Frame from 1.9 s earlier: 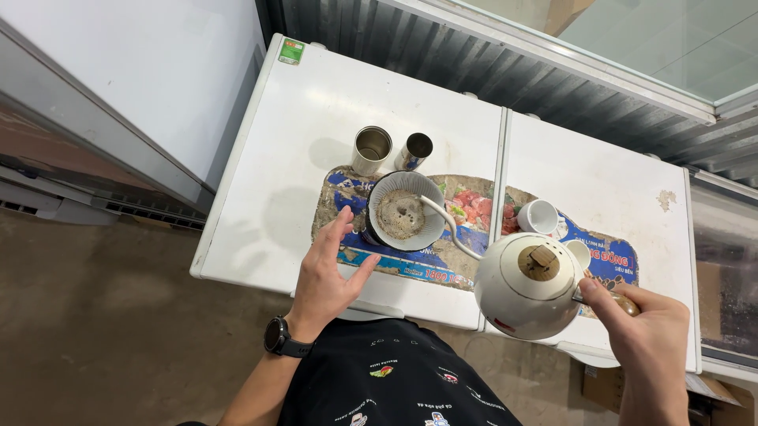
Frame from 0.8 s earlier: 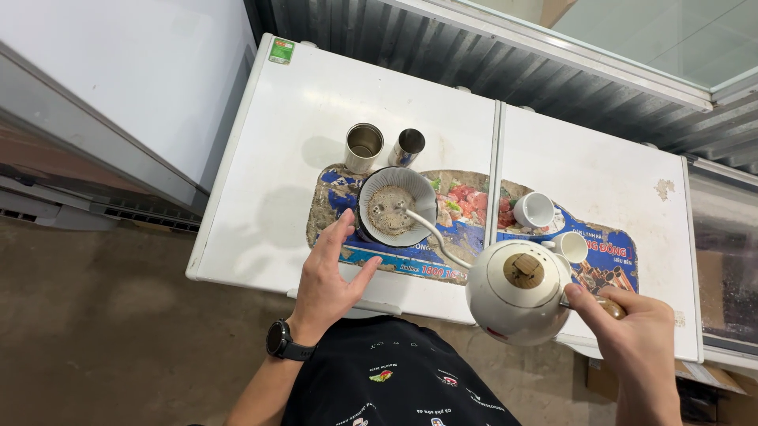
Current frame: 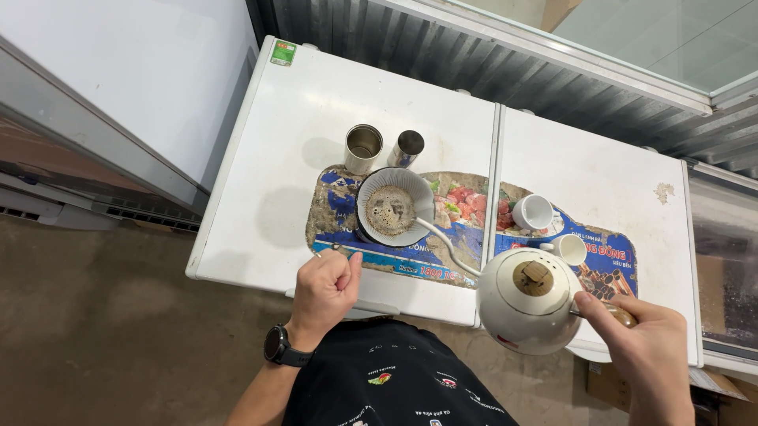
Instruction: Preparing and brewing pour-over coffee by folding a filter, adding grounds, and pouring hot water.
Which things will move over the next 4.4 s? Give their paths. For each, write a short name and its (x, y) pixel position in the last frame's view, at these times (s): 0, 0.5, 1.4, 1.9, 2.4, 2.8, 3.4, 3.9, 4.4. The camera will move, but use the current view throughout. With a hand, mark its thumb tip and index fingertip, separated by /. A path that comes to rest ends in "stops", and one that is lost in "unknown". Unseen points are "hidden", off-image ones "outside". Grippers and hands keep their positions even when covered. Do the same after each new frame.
white gooseneck kettle: (529, 301) (524, 280) (516, 288) (535, 290) (521, 292) (522, 278) (525, 299) (513, 281) (524, 297)
left hand: (359, 257)/(332, 289) (354, 258)/(338, 287) (408, 249)/(370, 175) (408, 251)/(367, 177) (404, 251)/(365, 179) (403, 252)/(363, 176) (400, 255)/(361, 180) (375, 243)/(347, 202) (424, 328)/(420, 319)
right hand: (579, 296)/(636, 338) (574, 272)/(623, 319) (561, 283)/(611, 326) (584, 285)/(634, 329) (568, 285)/(621, 327) (573, 271)/(630, 311) (574, 295)/(596, 330) (564, 274)/(617, 316) (577, 294)/(628, 337)

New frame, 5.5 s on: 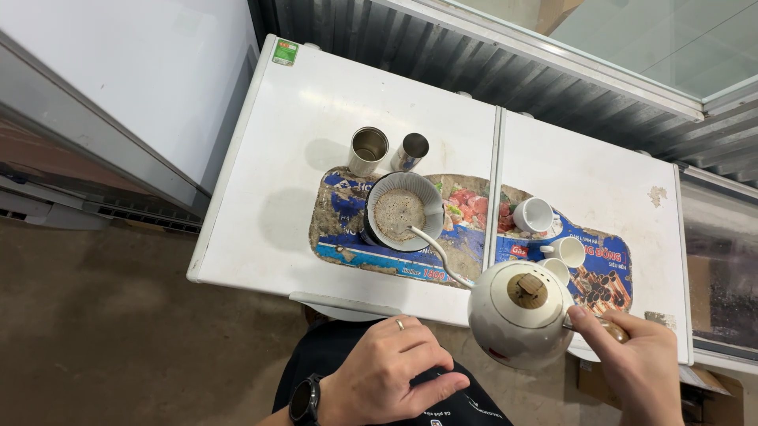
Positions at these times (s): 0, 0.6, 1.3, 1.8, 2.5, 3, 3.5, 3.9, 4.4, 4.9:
white gooseneck kettle: (521, 314) (538, 298) (498, 287) (485, 225) stops
left hand: (467, 379)/(445, 368) (431, 308)/(412, 261) (392, 284)/(363, 239) (395, 267)/(352, 209) (410, 260)/(358, 179) (414, 253)/(367, 174) (409, 252)/(360, 174) (409, 249)/(358, 173) (410, 249)/(355, 174) (371, 231)/(351, 181)
right hand: (573, 309)/(625, 352) (592, 294)/(646, 342) (568, 305)/(582, 339) (517, 238)/(517, 267) (419, 248)/(457, 196) (394, 245)/(425, 188) (391, 246)/(422, 186) (391, 245)/(418, 185) (395, 243)/(419, 180) (405, 245)/(415, 177)

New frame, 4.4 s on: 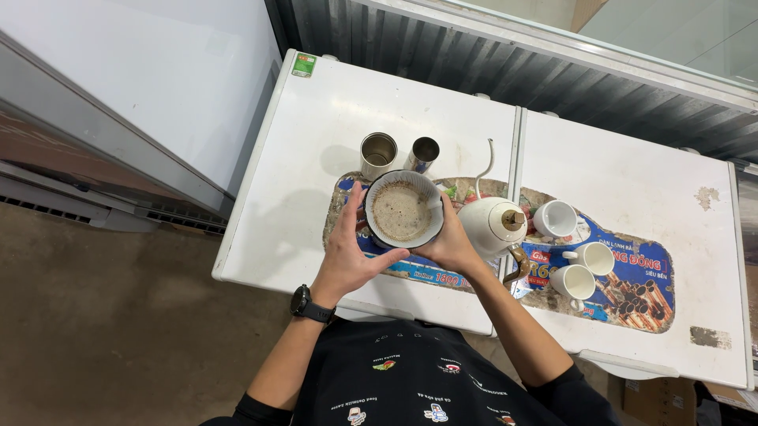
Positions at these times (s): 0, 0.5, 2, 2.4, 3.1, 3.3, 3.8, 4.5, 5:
white gooseneck kettle: (491, 227) (491, 227) (489, 231) (492, 233) (528, 299) (522, 299) (523, 304) (527, 304) (534, 294)
left hand: (408, 254)/(356, 181) (367, 235)/(353, 187) (392, 273)/(341, 212) (409, 263)/(358, 194) (406, 254)/(369, 195) stops
right hand: (400, 248)/(425, 186) (409, 250)/(420, 183) (511, 268)/(523, 266) (513, 245)/(515, 268) (579, 325)/(591, 348) (567, 321)/(612, 357) (563, 318)/(581, 348) (564, 317)/(602, 354) (576, 308)/(588, 333)

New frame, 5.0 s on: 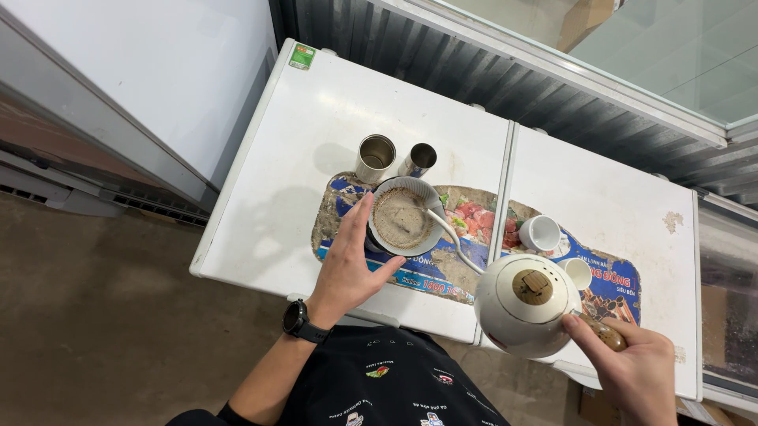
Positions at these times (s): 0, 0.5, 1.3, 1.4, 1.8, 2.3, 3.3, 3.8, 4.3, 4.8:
white gooseneck kettle: (527, 305) (522, 318) (530, 318) (525, 321) (521, 303) (527, 320) (503, 311) (524, 323) (581, 401) (595, 410)
left hand: (402, 258)/(371, 194) (400, 259)/(368, 196) (397, 260)/(366, 199) (396, 260)/(366, 199) (391, 262)/(362, 202) (392, 265)/(364, 204) (382, 266)/(367, 235) (424, 309)/(421, 294) (465, 337)/(466, 325) (484, 354)/(489, 340)
right hand: (568, 321)/(577, 346) (558, 335)/(580, 365) (566, 332)/(598, 367) (559, 334)/(603, 369) (559, 314)/(559, 324) (561, 332)/(602, 370) (543, 329)/(550, 353) (587, 374)/(589, 404) (609, 422)/outside (618, 420)/outside

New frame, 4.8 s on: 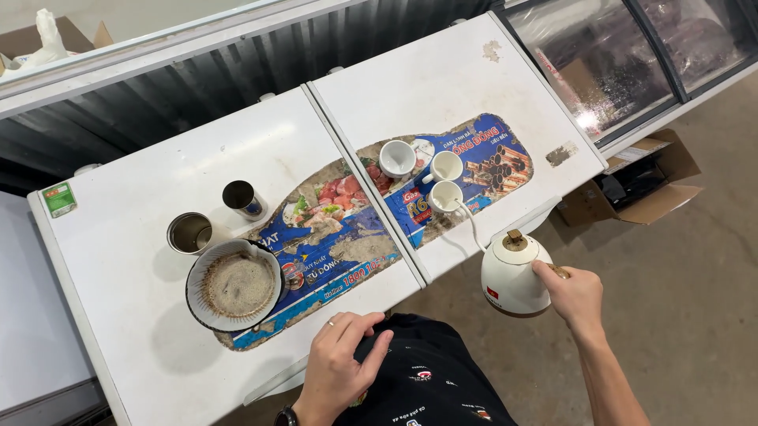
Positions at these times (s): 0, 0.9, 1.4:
white gooseneck kettle: (518, 275) (507, 264) (514, 241)
left hand: (388, 333)/(383, 319) (385, 336)/(380, 319) (369, 337)/(362, 320)
right hand: (537, 267)/(577, 289) (548, 267)/(568, 299) (536, 230)/(573, 253)

